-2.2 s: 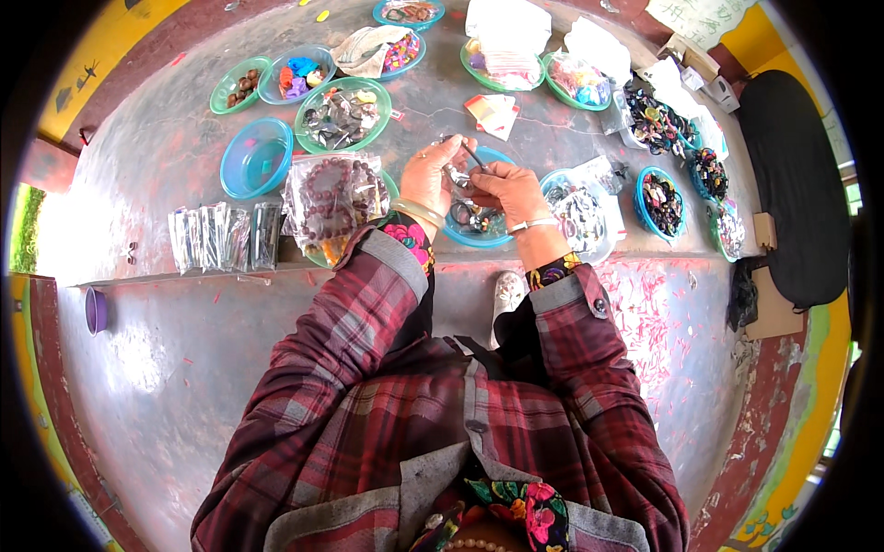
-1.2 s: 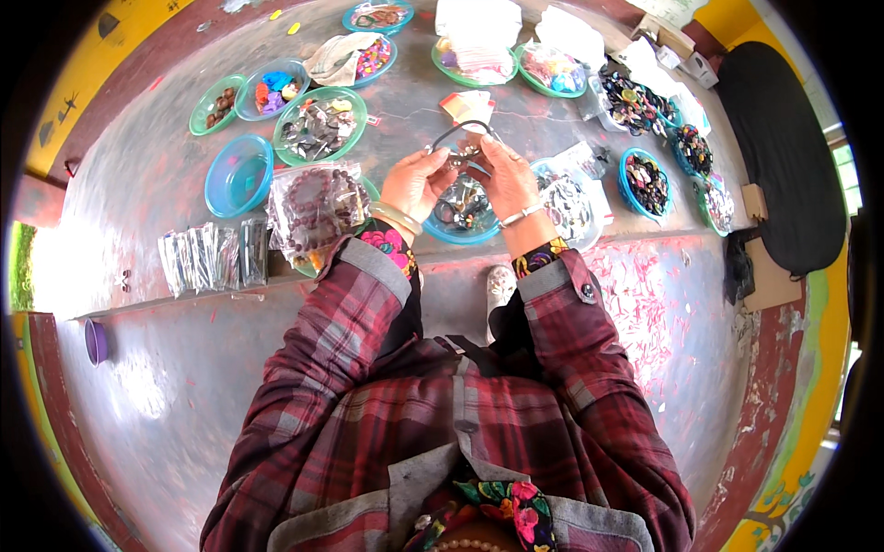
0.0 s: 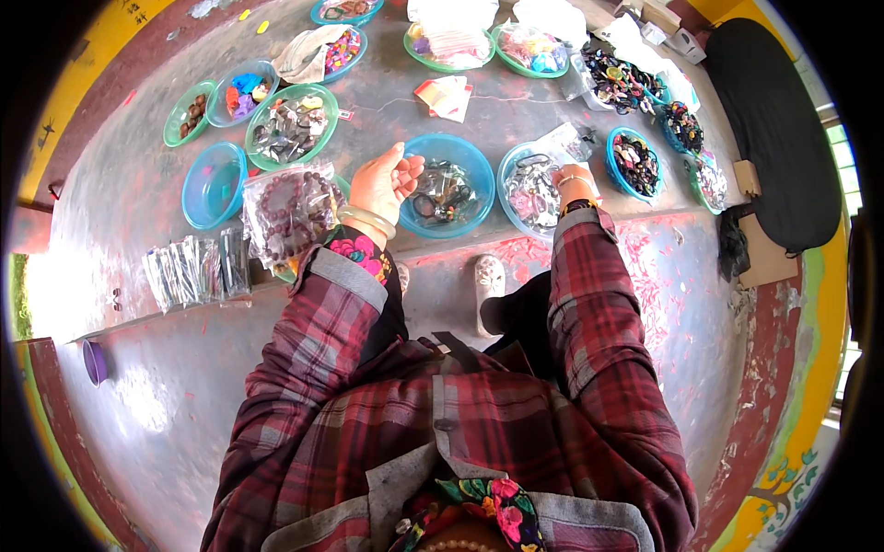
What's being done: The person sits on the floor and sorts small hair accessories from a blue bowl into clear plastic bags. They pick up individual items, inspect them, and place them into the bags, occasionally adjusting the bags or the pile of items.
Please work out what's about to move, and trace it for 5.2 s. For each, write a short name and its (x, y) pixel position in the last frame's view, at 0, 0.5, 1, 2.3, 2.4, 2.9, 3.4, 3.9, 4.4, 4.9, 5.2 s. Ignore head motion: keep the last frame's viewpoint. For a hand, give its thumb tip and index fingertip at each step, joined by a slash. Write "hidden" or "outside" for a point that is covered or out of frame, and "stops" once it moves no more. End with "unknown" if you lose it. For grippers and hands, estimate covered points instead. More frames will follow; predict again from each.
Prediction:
bagged gray hair tie: hidden hidden hidden (431, 152) (422, 165) (428, 168) (413, 161) (436, 175) (422, 163) (465, 160) (525, 184)
left hand: (396, 146)/(398, 162) (382, 144)/(388, 158) (384, 146)/(388, 159) (398, 137)/(409, 144) (404, 141)/(418, 144) (420, 148)/(431, 149) (395, 140)/(407, 138) (428, 154)/(438, 147) (412, 154)/(421, 149) (414, 159)/(421, 156) (407, 157)/(416, 157)
right hand: (550, 158)/(551, 163) (471, 185)/(471, 184) (475, 206)/(474, 204) (452, 162)/(449, 158) (443, 167)/(440, 164) (414, 182)/(415, 186) (413, 207)/(420, 215) (447, 141)/(433, 142) (453, 141)/(443, 148) (482, 155)/(481, 158) (536, 164)/(537, 172)

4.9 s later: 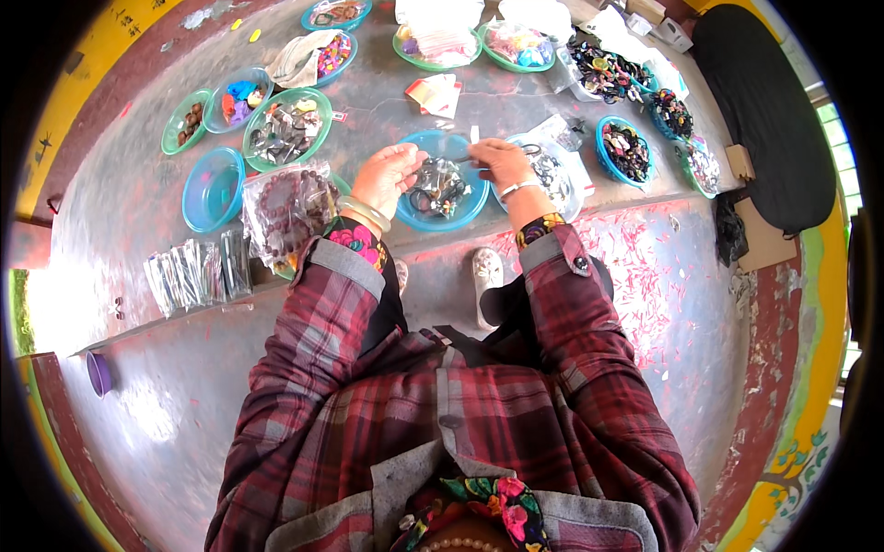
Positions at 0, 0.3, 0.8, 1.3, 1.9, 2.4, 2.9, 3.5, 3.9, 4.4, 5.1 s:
bagged gray hair tie: (459, 152) (520, 175) hidden hidden hidden hidden hidden hidden hidden hidden hidden
bagged thin black hair tie with beads: hidden hidden hidden hidden (442, 155) (432, 132) (436, 127) (435, 130) (438, 137) (444, 143) (582, 150)
left hand: (409, 151)/(416, 148) (402, 150)/(411, 150) (384, 145)/(390, 146) (384, 146)/(390, 145) (382, 144)/(390, 145) (422, 151)/(428, 150) (413, 142)/(424, 135) (409, 139)/(422, 144) (417, 145)/(428, 150) (418, 148)/(430, 155) (405, 146)/(408, 156)
right hand: (474, 146)/(474, 149) (529, 155)/(531, 163) (532, 168)/(533, 168) (465, 182)/(468, 179) (464, 155)/(469, 156) (464, 118)/(460, 118) (429, 134)/(414, 134) (461, 113)/(446, 115) (464, 113)/(458, 111) (472, 115)/(467, 119) (603, 150)/(599, 151)

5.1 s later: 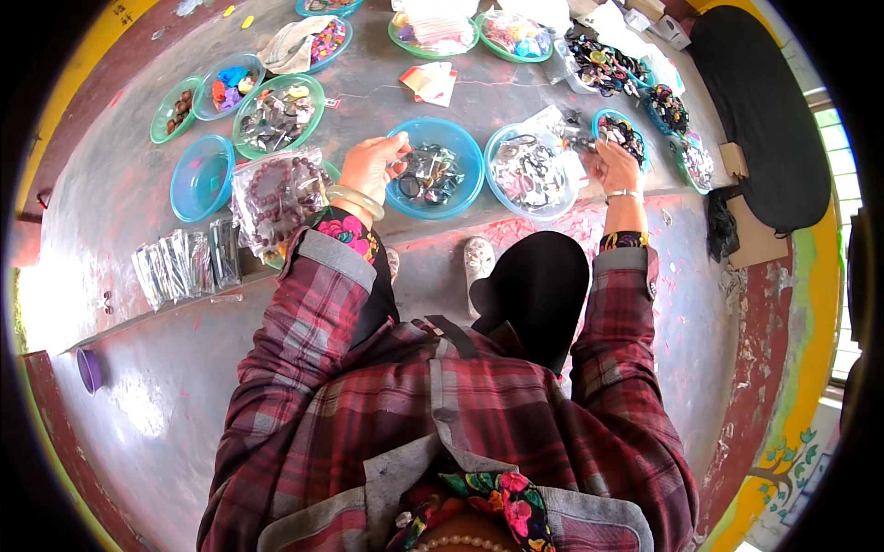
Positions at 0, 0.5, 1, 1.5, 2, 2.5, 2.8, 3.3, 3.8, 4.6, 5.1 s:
bagged thin black hair tie with beads: (576, 141) (571, 168) hidden hidden hidden hidden hidden hidden hidden hidden hidden
bagged dark hair tie with ornament: hidden hidden hidden hidden hidden (400, 100) (392, 139) (411, 154) (403, 153) (410, 155) (413, 147)
left hand: (398, 134)/(400, 144) (401, 137)/(408, 143) (367, 125)/(377, 135) (344, 130)/(355, 131) (350, 131)/(360, 131) (355, 117)/(367, 124) (367, 118)/(379, 117) (403, 130)/(415, 134) (386, 125)/(398, 127) (398, 128)/(409, 131) (410, 136)/(418, 143)
right hand: (598, 141)/(593, 143) (591, 170)/(586, 171) (562, 135)/(556, 137) (445, 163)/(445, 160) (422, 167)/(425, 173) (426, 101)/(424, 103) (421, 136)/(416, 136) (408, 158)/(402, 157) (406, 172)/(407, 175) (426, 149)/(420, 149) (427, 126)/(422, 131)

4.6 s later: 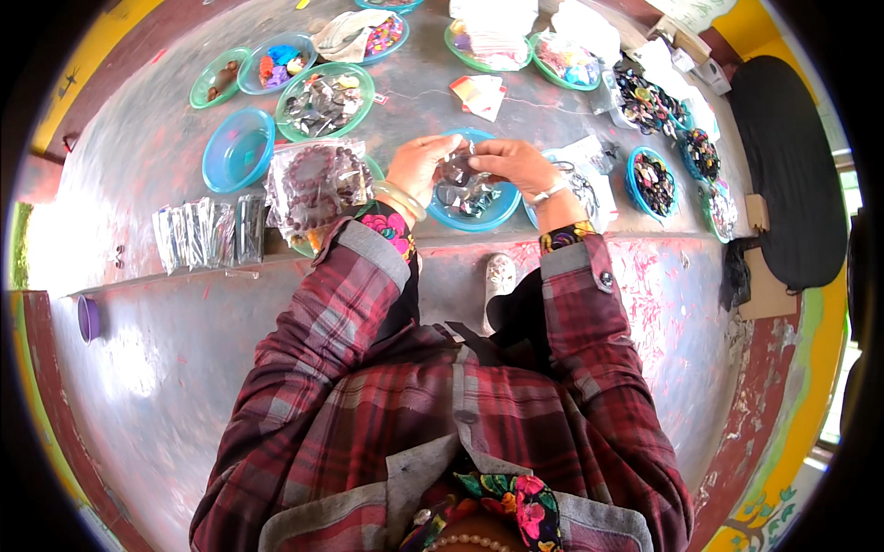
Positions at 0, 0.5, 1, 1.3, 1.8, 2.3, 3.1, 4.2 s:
bagged dark hair tie with ornament: (459, 164) (463, 157) (564, 152) (595, 192) hidden hidden hidden hidden
left hand: (451, 135)/(461, 141) (462, 146)/(467, 153) (463, 146)/(463, 160) (453, 138)/(455, 154) (415, 125)/(417, 132) (418, 134)/(421, 133) (429, 131)/(430, 133) (450, 131)/(465, 131)
right hand: (476, 161)/(468, 160) (480, 138)/(474, 143) (584, 150)/(580, 156) (601, 180)/(597, 183) (526, 159)/(530, 161) (480, 179)/(489, 176) (488, 136)/(483, 137) (493, 123)/(475, 119)

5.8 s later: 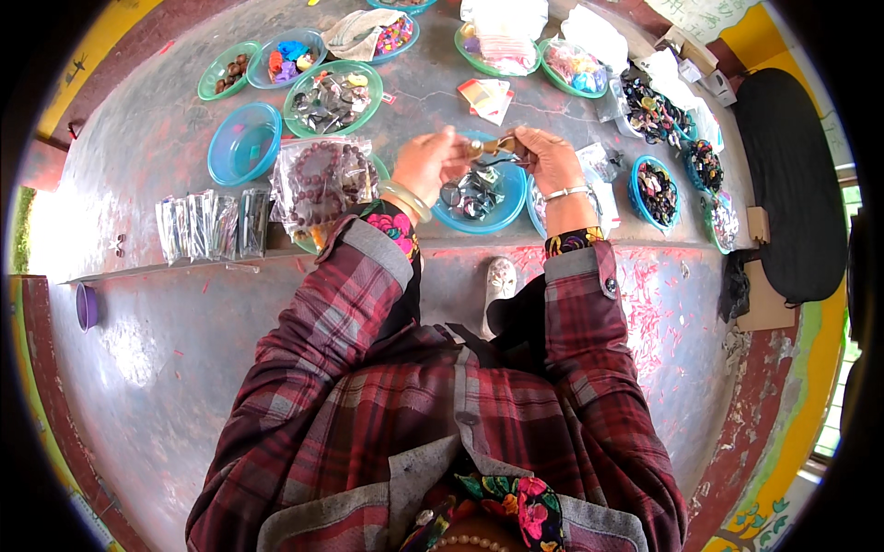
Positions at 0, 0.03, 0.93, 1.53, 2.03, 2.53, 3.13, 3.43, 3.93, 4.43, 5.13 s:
bagged brown hair tie with amber beads: (495, 146) (495, 142) (589, 178) (573, 199) hidden hidden hidden hidden hidden hidden hidden
bagged black ring hair ties: hidden hidden hidden hidden hidden hidden (474, 204) (484, 161) (473, 153) (471, 158) (480, 147)
left hand: (452, 130)/(465, 142) (446, 128)/(461, 140) (460, 140)/(461, 149) (449, 134)/(451, 142) (415, 126)/(421, 137) (426, 130)/(430, 142) (429, 132)/(433, 143) (432, 132)/(436, 141) (462, 136)/(476, 145) (435, 120)/(450, 127) (448, 123)/(453, 133)
right hand: (523, 129)/(515, 132) (527, 127)/(519, 130) (614, 172)/(609, 174) (581, 205)/(586, 205) (490, 190)/(490, 192) (466, 206)/(471, 201) (478, 208)/(486, 202) (487, 170)/(490, 170) (472, 165)/(468, 154) (477, 162)/(474, 160) (518, 146)/(517, 145)

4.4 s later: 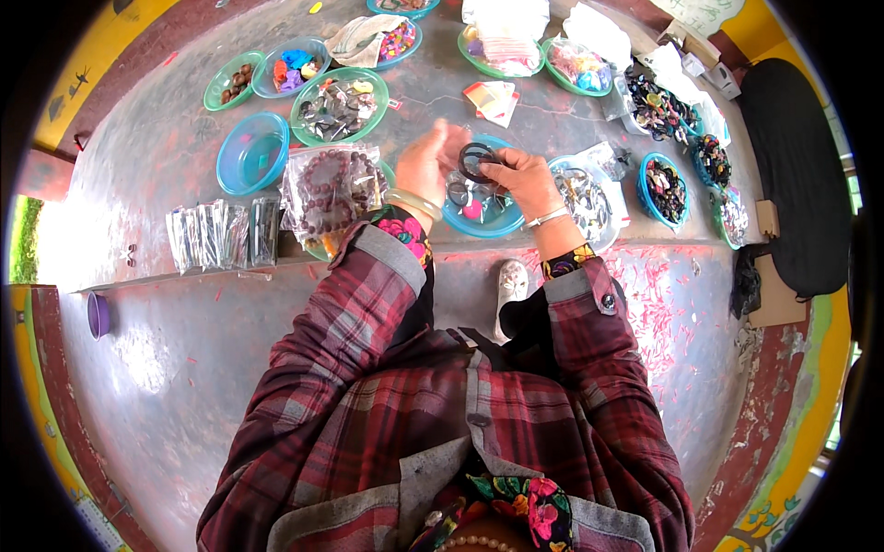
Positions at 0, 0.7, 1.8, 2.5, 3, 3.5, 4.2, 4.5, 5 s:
bagged black ring hair ties: (478, 161) (487, 151) (483, 148) (490, 163) (591, 174) (595, 200) hidden hidden hidden
left hand: (441, 125)/(456, 131) (453, 128)/(460, 137) (459, 134)/(468, 140) (472, 147)/(478, 152) (458, 142)/(462, 153) (449, 132)/(461, 145) (437, 128)/(430, 122) (429, 137)/(435, 135) (430, 136)/(433, 135)
right hand: (484, 165)/(482, 163) (525, 149)/(523, 148) (531, 130)/(513, 131) (518, 148)/(515, 142) (607, 169)/(605, 171) (616, 190)/(617, 195) (495, 196)/(494, 191) (466, 197)/(473, 200) (469, 175)/(472, 180)

